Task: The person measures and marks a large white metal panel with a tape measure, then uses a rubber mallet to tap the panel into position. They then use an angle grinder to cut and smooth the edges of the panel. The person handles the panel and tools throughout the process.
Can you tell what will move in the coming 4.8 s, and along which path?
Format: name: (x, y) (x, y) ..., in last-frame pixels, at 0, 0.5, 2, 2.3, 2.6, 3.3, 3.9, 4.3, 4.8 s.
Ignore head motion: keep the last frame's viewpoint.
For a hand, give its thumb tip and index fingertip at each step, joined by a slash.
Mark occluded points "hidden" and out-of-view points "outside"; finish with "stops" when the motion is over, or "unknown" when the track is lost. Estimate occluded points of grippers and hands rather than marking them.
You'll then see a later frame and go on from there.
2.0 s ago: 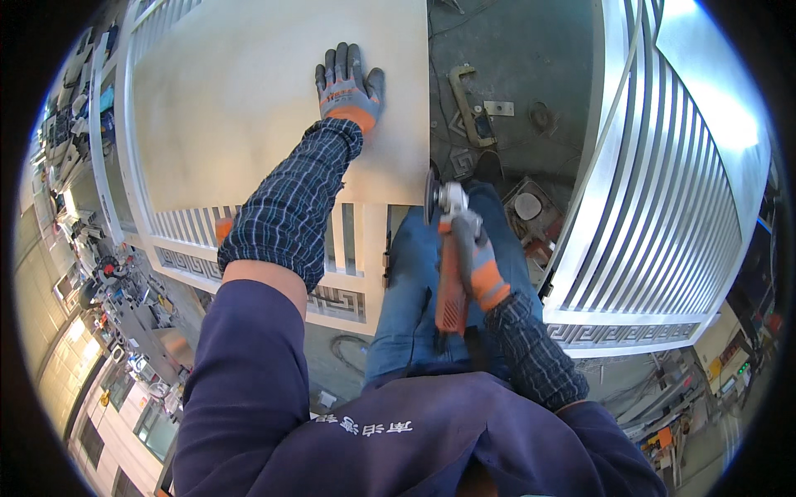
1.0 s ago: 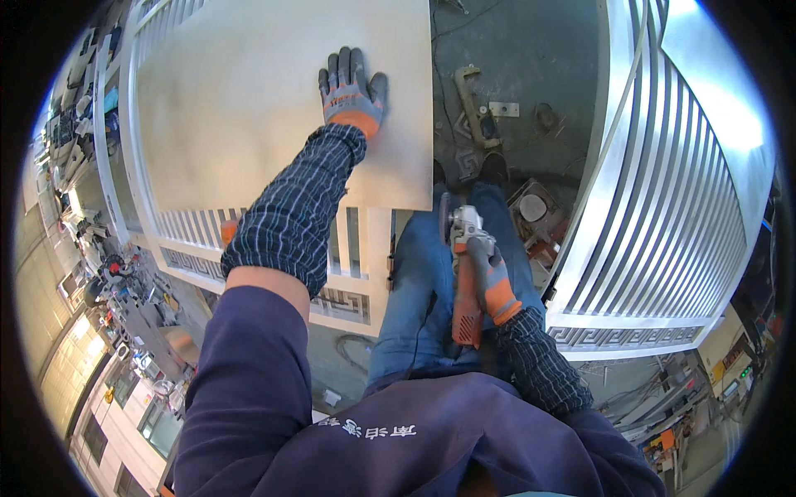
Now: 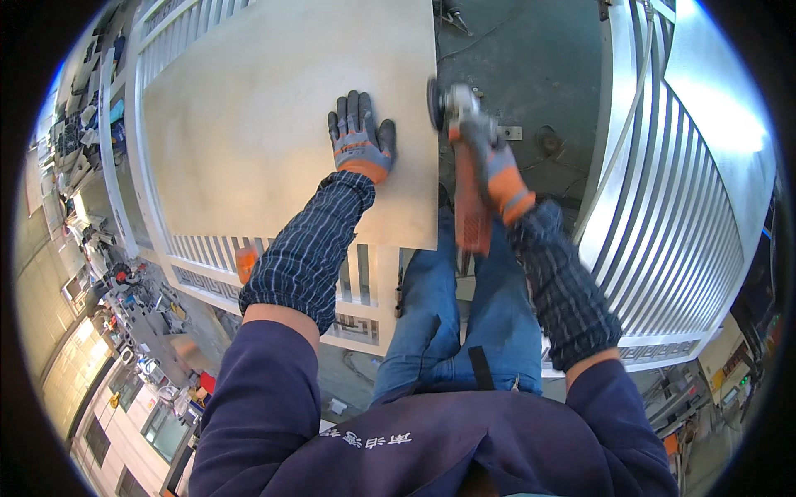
orange angle grinder: (469, 165) (468, 157) (468, 213) (469, 93) (467, 267) (523, 251) (480, 194) (476, 69) (478, 44)
large flat metal sheet: (290, 128) (290, 129) (278, 103) (282, 100) (277, 105) (259, 121) (285, 96) (280, 93) (279, 95)
left hand: (386, 125)/(362, 96) (386, 127)/(362, 96) (376, 63)/(351, 41) (381, 63)/(357, 37) (377, 61)/(348, 38) (440, 92)/(414, 50) (392, 43)/(369, 16) stops
right hand: (468, 131)/(457, 132) (469, 128)/(461, 133) (460, 179)/(459, 175) (466, 58)/(459, 63) (467, 242)/(465, 238) (529, 217)/(521, 209) (477, 170)/(476, 167) (472, 35)/(465, 43) (476, 7)/(470, 23)

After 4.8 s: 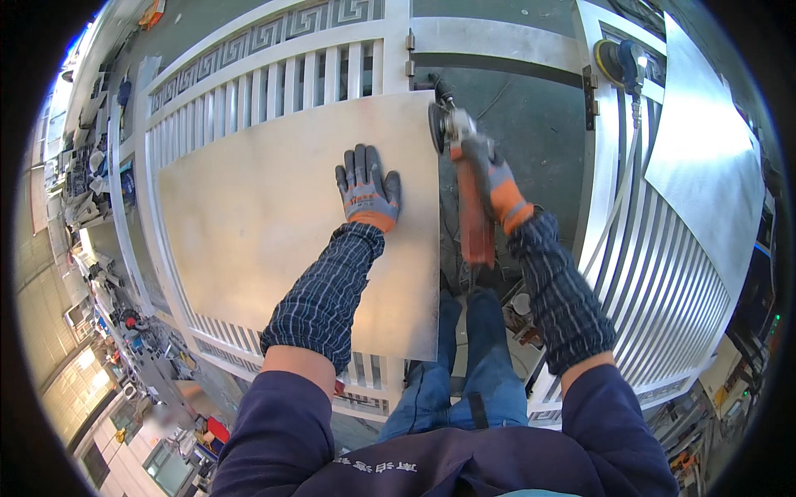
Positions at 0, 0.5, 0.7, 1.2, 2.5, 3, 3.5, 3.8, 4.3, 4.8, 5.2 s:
orange angle grinder: (471, 181) (471, 196) (473, 158) (470, 175) (475, 204) (471, 222) (470, 204) (465, 204) (466, 218) (466, 250) (466, 271)
right hand: (471, 146)/(464, 152) (472, 151)/(462, 159) (472, 125)/(464, 140) (468, 137)/(456, 148) (471, 173)/(466, 173) (465, 193)/(461, 190) (462, 177)/(456, 176) (460, 173)/(452, 178) (461, 188)/(456, 191) (459, 224)/(455, 220) (459, 249)/(456, 240)

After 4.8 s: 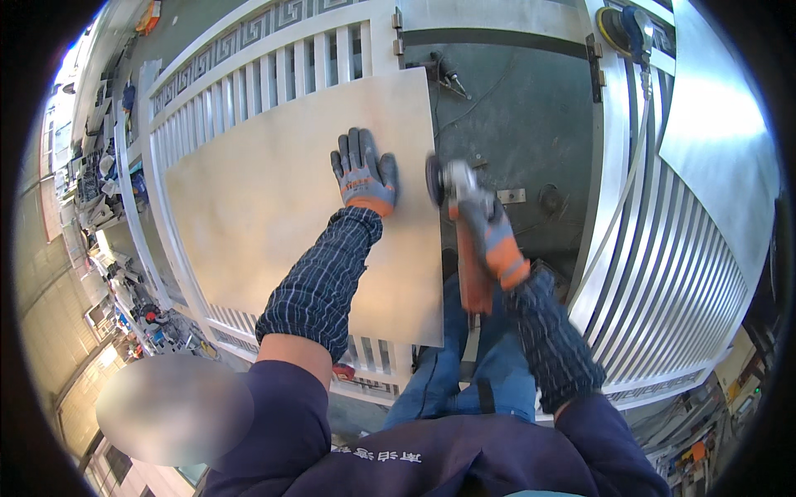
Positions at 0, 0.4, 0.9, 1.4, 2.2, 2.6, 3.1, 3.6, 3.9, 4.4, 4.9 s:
orange angle grinder: (470, 232) (472, 254) (470, 224) (470, 208) (471, 293) (470, 193) (470, 237) (478, 359) (462, 334) (463, 352) (463, 362)
large flat metal sheet: (298, 209) (301, 207) (303, 205) (303, 207) (303, 211) (305, 209) (308, 208) (314, 222) (310, 235) hidden hidden
right hand: (462, 205)/(459, 200) (464, 230)/(461, 221) (468, 194)/(462, 191) (466, 175)/(455, 178) (467, 265)/(466, 260) (459, 161)/(457, 165) (470, 204)/(460, 210) (482, 341)/(483, 330) (466, 308)/(457, 304) (467, 328)/(461, 323) (466, 336)/(460, 333)

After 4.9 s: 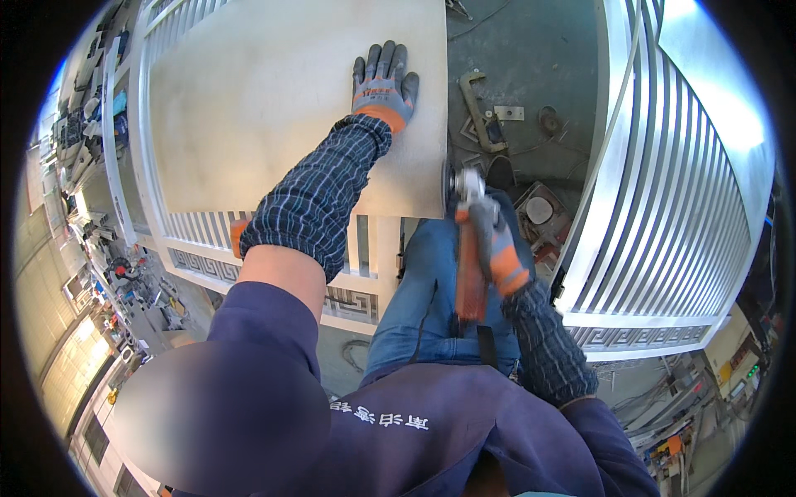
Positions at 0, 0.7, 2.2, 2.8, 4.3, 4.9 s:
orange angle grinder: (470, 242) (485, 111) (483, 276) (489, 274) (489, 247) (494, 210)
large flat metal sheet: hidden (305, 86) (291, 110) (291, 121) (299, 99) (297, 77)
right hand: (475, 202)/(466, 203) (490, 86)/(479, 100) (499, 237)/(480, 250) (501, 235)/(486, 253) (502, 210)/(484, 223) (502, 174)/(485, 187)

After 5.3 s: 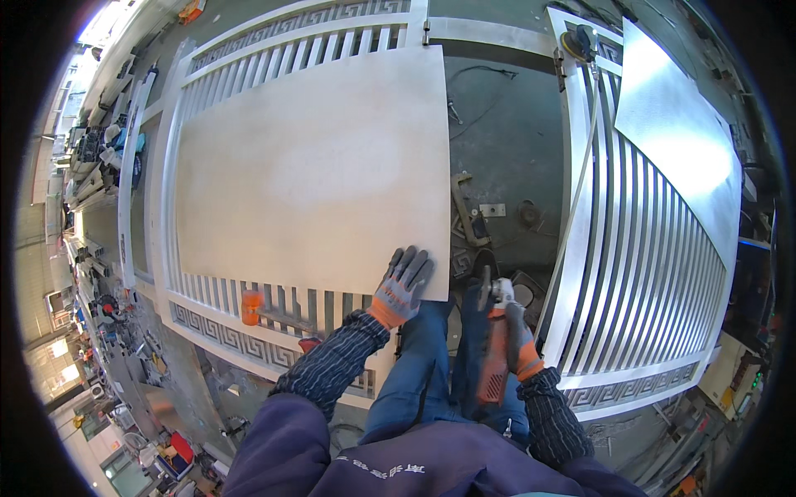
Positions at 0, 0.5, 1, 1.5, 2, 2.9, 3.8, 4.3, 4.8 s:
orange angle grinder: (498, 335) (511, 329) (507, 303) (496, 208) (494, 216) (504, 301) (502, 261) (491, 207) (502, 260)
large flat metal sheet: (315, 178) (317, 145) (333, 143) (335, 143) (337, 143) (340, 143) (331, 132) (332, 131) (336, 121)
left hand: (419, 295)/(431, 265) (444, 238)/(457, 207) (420, 170)/(392, 140) unknown
right hand: (513, 308)/(494, 317) (532, 299)/(508, 309) (513, 273)/(502, 281) (495, 187)/(487, 201) (495, 194)/(487, 204) (503, 274)/(496, 278) (496, 230)/(491, 234) (488, 183)/(481, 186) (499, 237)/(497, 239)

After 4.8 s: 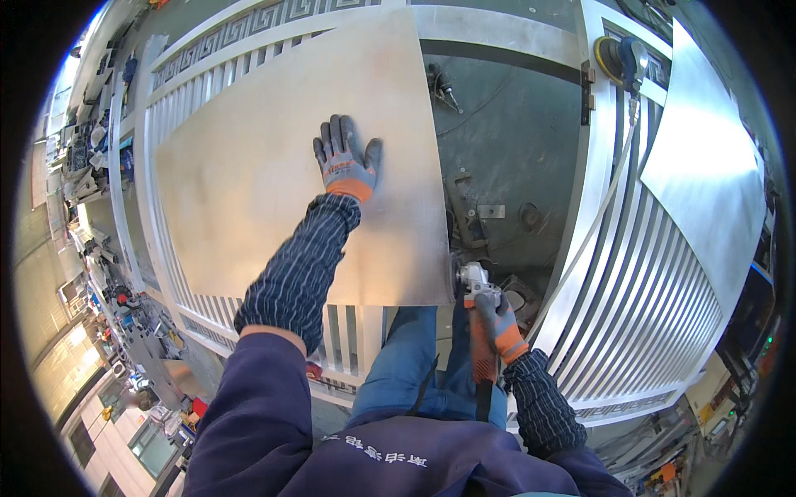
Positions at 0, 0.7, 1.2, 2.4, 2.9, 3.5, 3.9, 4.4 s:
orange angle grinder: (480, 319) (478, 193) (474, 118) (470, 162) (475, 207) (471, 212) (476, 239) (475, 246)
large flat metal sheet: (302, 168) (289, 165) (288, 164) (286, 166) (290, 161) (293, 160) (296, 158) (301, 158)
right hand: (481, 297)/(480, 292) (475, 148)/(469, 153) (466, 76)/(464, 87) (470, 125)/(464, 129) (471, 164)/(471, 159) (470, 176)/(466, 179) (469, 207)/(467, 208) (472, 218)/(470, 213)

